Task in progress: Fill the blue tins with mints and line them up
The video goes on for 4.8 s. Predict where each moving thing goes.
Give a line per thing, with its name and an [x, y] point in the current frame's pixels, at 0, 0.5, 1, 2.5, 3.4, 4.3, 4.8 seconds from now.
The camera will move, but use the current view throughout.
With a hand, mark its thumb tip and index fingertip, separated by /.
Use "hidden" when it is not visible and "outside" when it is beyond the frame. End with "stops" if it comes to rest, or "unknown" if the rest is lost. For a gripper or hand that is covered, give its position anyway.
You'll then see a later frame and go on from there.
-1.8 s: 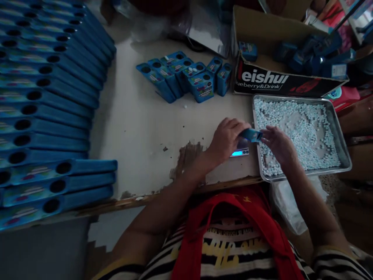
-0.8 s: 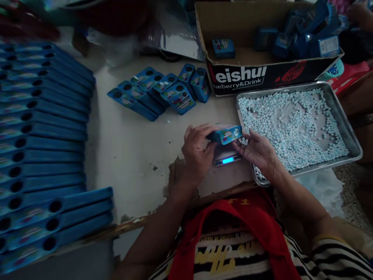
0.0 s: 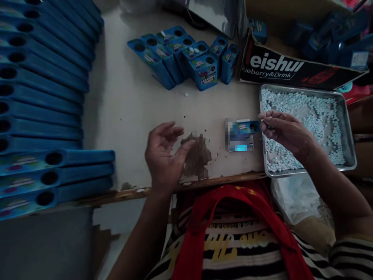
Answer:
blue mint tin: [246, 129] [246, 129] [246, 129] [234, 119] [237, 122] [60, 130] [82, 145]
blue mint tin: [205, 72] [205, 72] [205, 72] [205, 72] [205, 72] [211, 74] [248, 124]
left hand: [196, 142]/[174, 125] [191, 142]/[170, 125] [231, 140]/[222, 118] [231, 134]/[249, 127] [234, 128]/[232, 116] [63, 132]/[72, 113] [100, 151]/[103, 134]
right hand: [259, 117]/[259, 119] [251, 117]/[254, 122] [273, 130]/[275, 120] [245, 124]/[246, 123] [250, 120]/[240, 116] [218, 72]/[222, 76] [253, 124]/[253, 126]

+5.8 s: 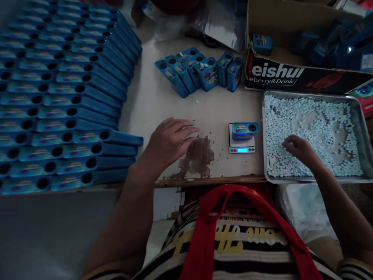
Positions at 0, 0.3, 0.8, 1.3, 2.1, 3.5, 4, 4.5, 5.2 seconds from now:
blue mint tin: [244, 131] [244, 131] [244, 131] [244, 131] [244, 131] [111, 125] [106, 126] stops
blue mint tin: [181, 74] [181, 74] [181, 74] [181, 74] [181, 74] [177, 72] [185, 86] [177, 87] [230, 125]
left hand: [194, 137]/[199, 133] [223, 141]/[219, 122] [235, 140]/[232, 124] [217, 140]/[217, 126] [217, 142]/[217, 131] [116, 127]/[120, 116] [149, 125]/[141, 109] [199, 141]/[199, 139] [205, 167]/[204, 170]
right hand: [281, 144]/[284, 146] [283, 142]/[287, 143] [266, 132]/[264, 132] [257, 128]/[245, 123] [285, 140]/[287, 137] [178, 59]/[165, 63] [181, 82]/[176, 76] [196, 101]/[170, 76] [240, 124]/[233, 116]

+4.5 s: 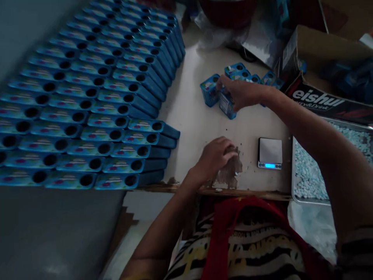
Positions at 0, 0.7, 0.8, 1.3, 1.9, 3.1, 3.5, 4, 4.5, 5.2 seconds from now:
blue mint tin: [227, 101] [276, 145] [279, 152] [287, 154] [287, 154] [287, 154] [283, 151] [195, 86] [169, 120] [160, 117]
blue mint tin: [210, 89] [210, 89] [210, 89] [210, 89] [210, 89] [210, 89] [210, 89] [214, 88] [249, 114] [276, 147]
left hand: [229, 150]/[230, 148] [231, 177]/[228, 179] [232, 173]/[229, 176] [314, 160]/[322, 156] [241, 141]/[242, 137] [261, 155]/[263, 140] [272, 156]/[275, 138] [196, 98]/[195, 80] [199, 114]/[196, 92] [214, 146]/[223, 126]
right hand: [236, 113]/[217, 87] [276, 142]/[269, 133] [279, 149]/[272, 139] [305, 163]/[307, 151] [305, 165]/[305, 163] [290, 147]/[286, 147] [313, 124]/[312, 128] [223, 85]/[217, 81] [258, 113]/[258, 116] [323, 149]/[331, 154]

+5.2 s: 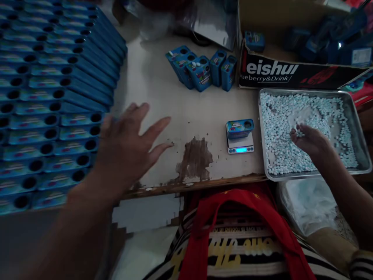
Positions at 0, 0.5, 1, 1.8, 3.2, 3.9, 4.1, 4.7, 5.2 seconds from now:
blue mint tin: [240, 128] [240, 128] [240, 128] [281, 116] [242, 130] [242, 130] [242, 130] [253, 122] [237, 130]
left hand: [167, 140]/[169, 116] [189, 138]/[192, 120] [214, 142]/[213, 121] [278, 121]/[282, 124] [209, 136]/[197, 124] [208, 136]/[192, 118] [221, 137]/[208, 116] [253, 129]/[263, 130] [236, 137]/[228, 125]
right hand: [293, 122]/[302, 124] [267, 123]/[269, 122] [254, 117]/[259, 118] [276, 120]/[270, 121] [283, 129]/[284, 125] [280, 120]/[281, 121] [284, 121]/[283, 123] [268, 124]/[262, 123] [262, 129]/[262, 124]

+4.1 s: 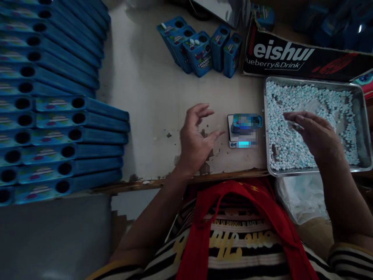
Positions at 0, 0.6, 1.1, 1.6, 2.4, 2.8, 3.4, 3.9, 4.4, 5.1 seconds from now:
blue mint tin: [247, 124] [260, 115] [241, 123] [244, 122] [244, 122] [249, 123] [241, 120] [245, 125] stops
blue mint tin: [232, 54] [232, 54] [232, 54] [232, 54] [232, 54] [232, 54] [232, 54] [232, 54] [232, 57] [261, 100]
left hand: [224, 130]/[210, 106] [259, 123]/[269, 124] [239, 130]/[231, 117] [213, 133]/[199, 117] [218, 135]/[208, 116] [242, 127]/[245, 117] [233, 126]/[231, 113] [239, 133]/[233, 117] [206, 133]/[203, 124] [243, 131]/[242, 115]
right hand: [294, 116]/[293, 117] [274, 118]/[268, 116] [267, 123]/[269, 117] [273, 124]/[275, 117] [271, 116]/[271, 115] [279, 119]/[279, 116] [261, 116]/[258, 119] [270, 101]/[265, 94] [238, 59]/[236, 58] [264, 102]/[265, 104]

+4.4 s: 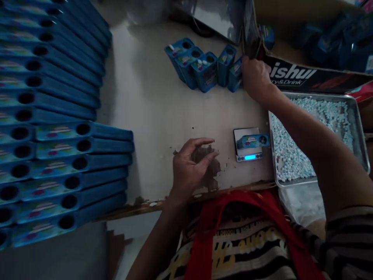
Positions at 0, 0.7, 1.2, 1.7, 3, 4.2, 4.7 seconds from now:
blue mint tin: [252, 142] [249, 137] [245, 126] [264, 107] hidden [86, 114] [86, 114]
blue mint tin: [235, 75] [266, 116] [252, 141] [252, 141] [252, 141] [299, 135] [250, 141]
left hand: [215, 152]/[212, 142] [249, 145]/[248, 131] [246, 126]/[254, 120] [260, 106]/[270, 99] unknown
right hand: [241, 76]/[239, 76] [269, 118]/[269, 119] [281, 122]/[272, 122] [279, 112]/[280, 109] [275, 147]/[278, 134] [285, 132]/[287, 133] [302, 135]/[301, 136]

